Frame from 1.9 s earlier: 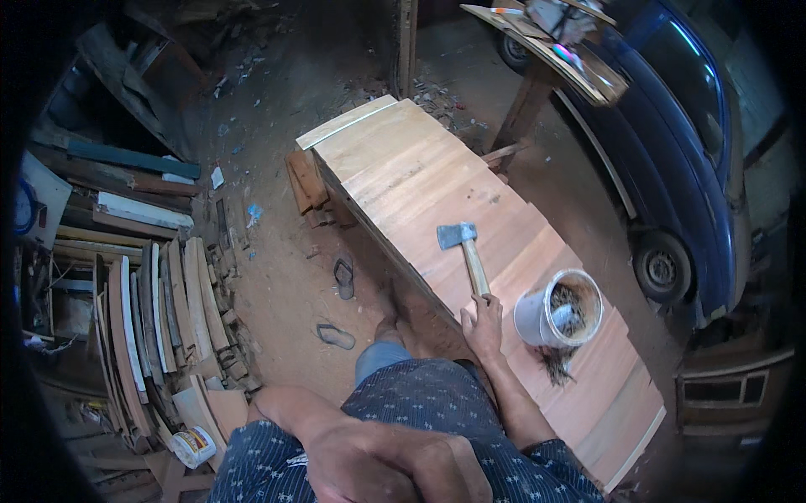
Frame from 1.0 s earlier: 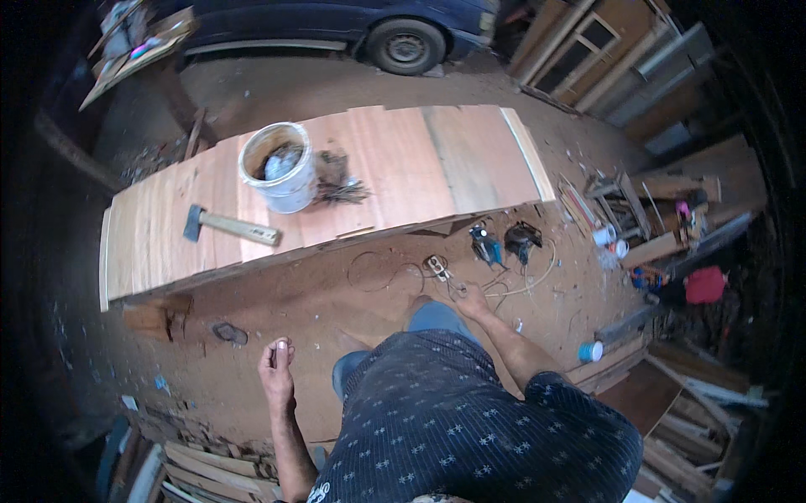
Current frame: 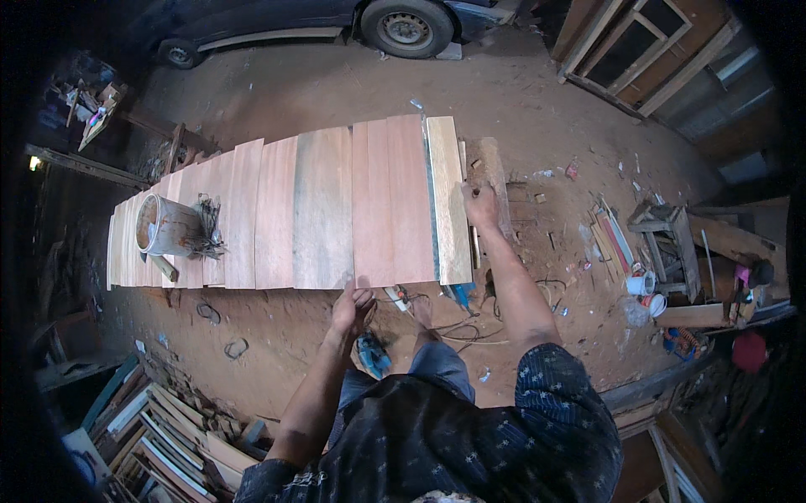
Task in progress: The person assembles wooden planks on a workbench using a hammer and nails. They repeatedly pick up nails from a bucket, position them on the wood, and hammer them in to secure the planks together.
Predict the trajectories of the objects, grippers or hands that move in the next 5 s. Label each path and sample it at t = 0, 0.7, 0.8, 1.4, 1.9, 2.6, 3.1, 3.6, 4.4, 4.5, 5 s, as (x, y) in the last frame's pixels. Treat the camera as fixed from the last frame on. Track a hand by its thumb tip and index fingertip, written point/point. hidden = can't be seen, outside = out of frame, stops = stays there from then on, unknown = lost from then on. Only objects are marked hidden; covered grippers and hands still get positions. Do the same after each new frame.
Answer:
narrow pale wooden plank: (448, 199) (461, 186) (451, 201) (458, 198) (458, 196) (471, 190) (474, 144) (474, 144) (474, 144) (474, 144) hidden
left hand: (351, 280)/(361, 292) (370, 260)/(376, 265) (374, 268)/(385, 274) (347, 313)/(362, 304) (307, 312)/(322, 300) (312, 352)/(325, 344) (260, 373)/(272, 364) (227, 287)/(237, 285) (236, 278)/(238, 275) (241, 281)/(241, 276) (175, 321)/(179, 319)
right hand: (464, 187)/(476, 187) (462, 183)/(460, 181) (463, 185)/(464, 186) (465, 180)/(473, 180) (459, 179)/(474, 180) (473, 176)/(482, 181) (329, 207)/(340, 186) (241, 175)/(250, 161) (241, 161)/(244, 144) (241, 165)/(246, 146) (184, 132)/(191, 117)

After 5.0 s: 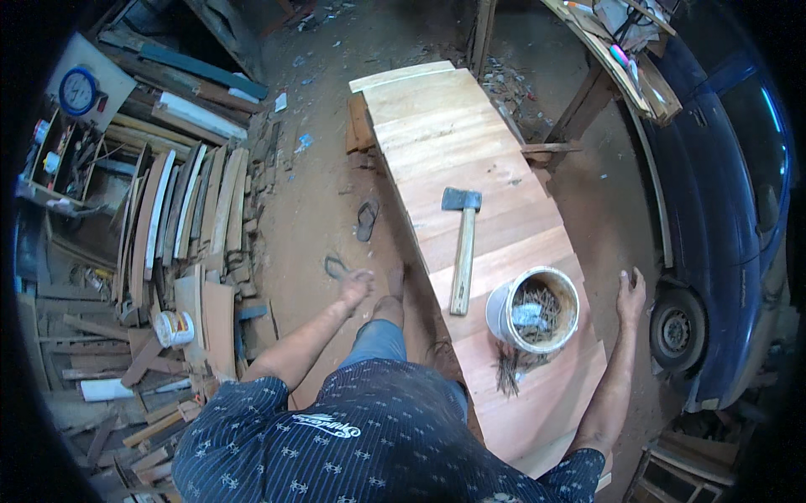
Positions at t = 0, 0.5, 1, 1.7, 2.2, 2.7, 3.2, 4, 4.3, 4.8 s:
left hand: (371, 276)/(373, 274) (360, 121)/(359, 125) (368, 89)/(363, 88) (368, 89)/(365, 87) (368, 88)/(364, 87) (358, 102)/(358, 104) (353, 108)/(351, 109) (391, 204)/(394, 200) (399, 270)/(400, 260) (398, 296)/(399, 288)
right hand: (622, 274)/(633, 268) (512, 135)/(523, 135) (459, 82)/(480, 82) (458, 88)/(474, 88) (452, 93)/(469, 93) (463, 90)/(477, 87) (462, 169)/(481, 165) (582, 330)/(586, 325) (538, 294)/(538, 297) (532, 331)/(531, 341)

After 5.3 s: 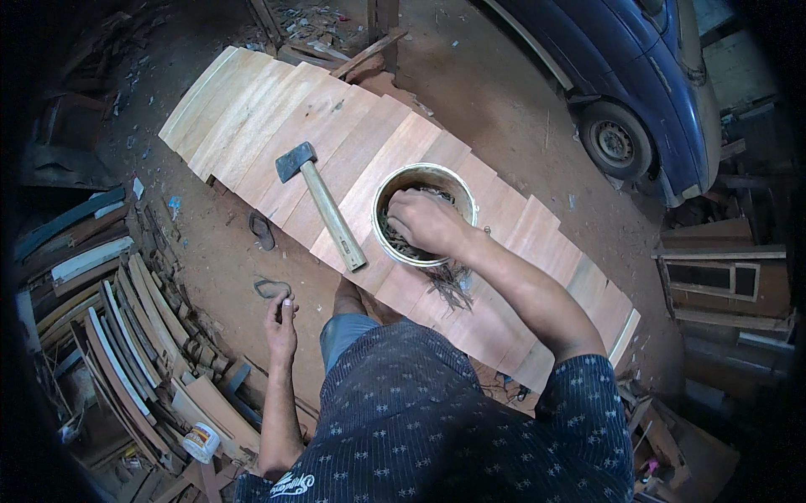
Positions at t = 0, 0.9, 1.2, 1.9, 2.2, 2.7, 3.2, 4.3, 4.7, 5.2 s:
small bunch of nails: hidden hidden hidden hidden hidden (417, 204) (420, 222) (355, 261) (377, 242) (362, 255)
left hand: (287, 301)/(286, 291) (288, 313)/(287, 305) (288, 316)/(287, 309) (295, 317)/(294, 310) (294, 317)/(293, 310) (340, 269)/(338, 256) (410, 236)/(411, 229) (355, 261)/(355, 255) (375, 245)/(374, 237) (362, 257)/(360, 253)
right hand: (398, 219)/(404, 220) (422, 228)/(420, 225) (440, 194)/(437, 185) (404, 221)/(403, 220) (402, 221)/(399, 222) (416, 210)/(420, 211) (427, 217)/(428, 224) (408, 210)/(409, 206) (420, 222)/(420, 223) (411, 227)/(411, 219)

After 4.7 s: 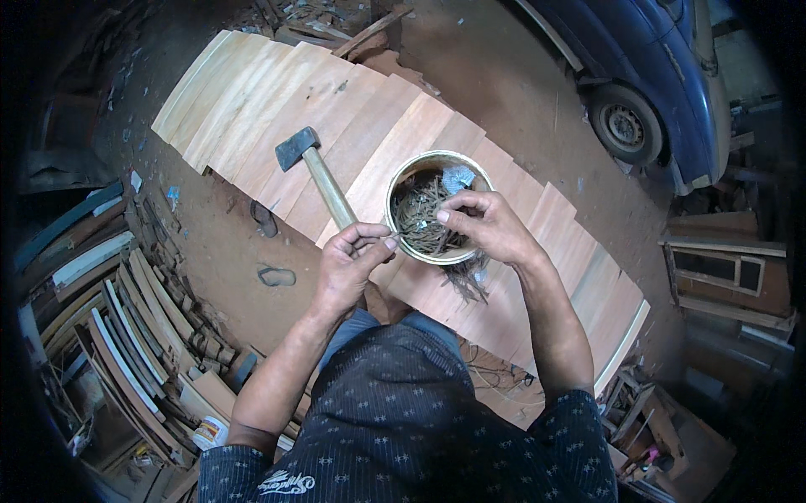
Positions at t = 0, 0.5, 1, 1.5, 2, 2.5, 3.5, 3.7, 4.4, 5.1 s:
light blue plastic bag: (457, 179) (457, 179) (457, 179) (457, 179) (457, 179) (449, 187) (463, 179) (439, 185) (419, 227) (408, 212)
small bunch of nails: (392, 239) (375, 253) (366, 258) (364, 263) (366, 263) (374, 257) (381, 233) (380, 235) (369, 239) (370, 238)
left hand: (389, 243)/(388, 233) (375, 255)/(372, 250) (364, 261)/(362, 256) (362, 266)/(360, 262) (363, 267)/(361, 263) (375, 262)/(370, 255) (376, 241)/(374, 232) (373, 244)/(371, 236) (366, 247)/(364, 239) (365, 245)/(364, 237)
right hand: (439, 217)/(438, 218) (427, 220)/(427, 210) (435, 197)/(438, 187) (426, 203)/(429, 199) (420, 232)/(420, 228) (436, 200)/(441, 187) (442, 207)/(446, 191) (429, 224)/(420, 210) (434, 244)/(429, 205) (433, 188)/(444, 186)

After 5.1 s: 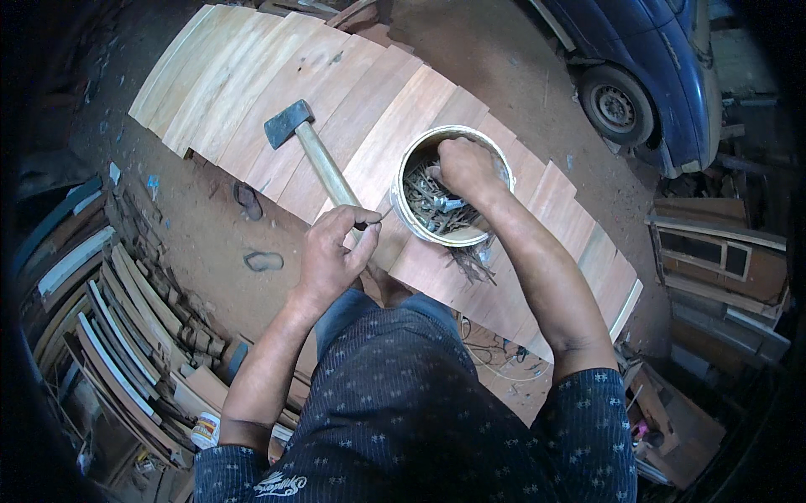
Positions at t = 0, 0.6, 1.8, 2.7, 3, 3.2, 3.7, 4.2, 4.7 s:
small bunch of nails: (379, 219) (373, 222) (366, 222) (441, 222) (435, 224) (434, 222) (403, 204) (379, 206) (383, 207)
left hand: (373, 227)/(372, 219) (369, 233)/(367, 223) (363, 230)/(360, 223) (427, 218)/(430, 212) (421, 213)/(428, 209) (421, 216)/(425, 210) (400, 209)/(397, 201) (377, 213)/(378, 206) (379, 213)/(379, 207)
right hand: (438, 164)/(449, 161) (456, 180)/(458, 175) (453, 186)/(461, 180) (450, 238)/(454, 229) (443, 244)/(440, 227) (446, 241)/(445, 224) (459, 171)/(458, 173) (462, 209)/(467, 201) (460, 171)/(460, 161)

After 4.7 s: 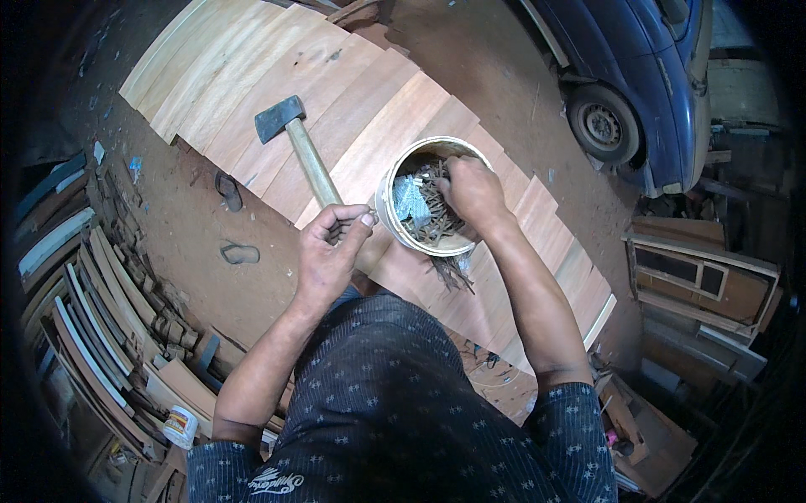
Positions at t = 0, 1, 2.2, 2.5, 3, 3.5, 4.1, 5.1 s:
small bunch of nails: (371, 214) (370, 220) (368, 223) (369, 219) (375, 219) (375, 220) (377, 229) (359, 238)
left hand: (367, 219)/(368, 213) (366, 224)/(367, 217) (364, 229)/(363, 221) (365, 225)/(365, 217) (373, 226)/(372, 218) (371, 227)/(370, 219) (373, 234)/(371, 226) (356, 242)/(353, 233)
right hand: (448, 181)/(449, 171) (443, 179)/(440, 173) (442, 198)/(441, 190) (447, 203)/(447, 197) (432, 179)/(431, 183) (432, 184)/(425, 185) (433, 181)/(431, 181) (431, 187)/(426, 176)

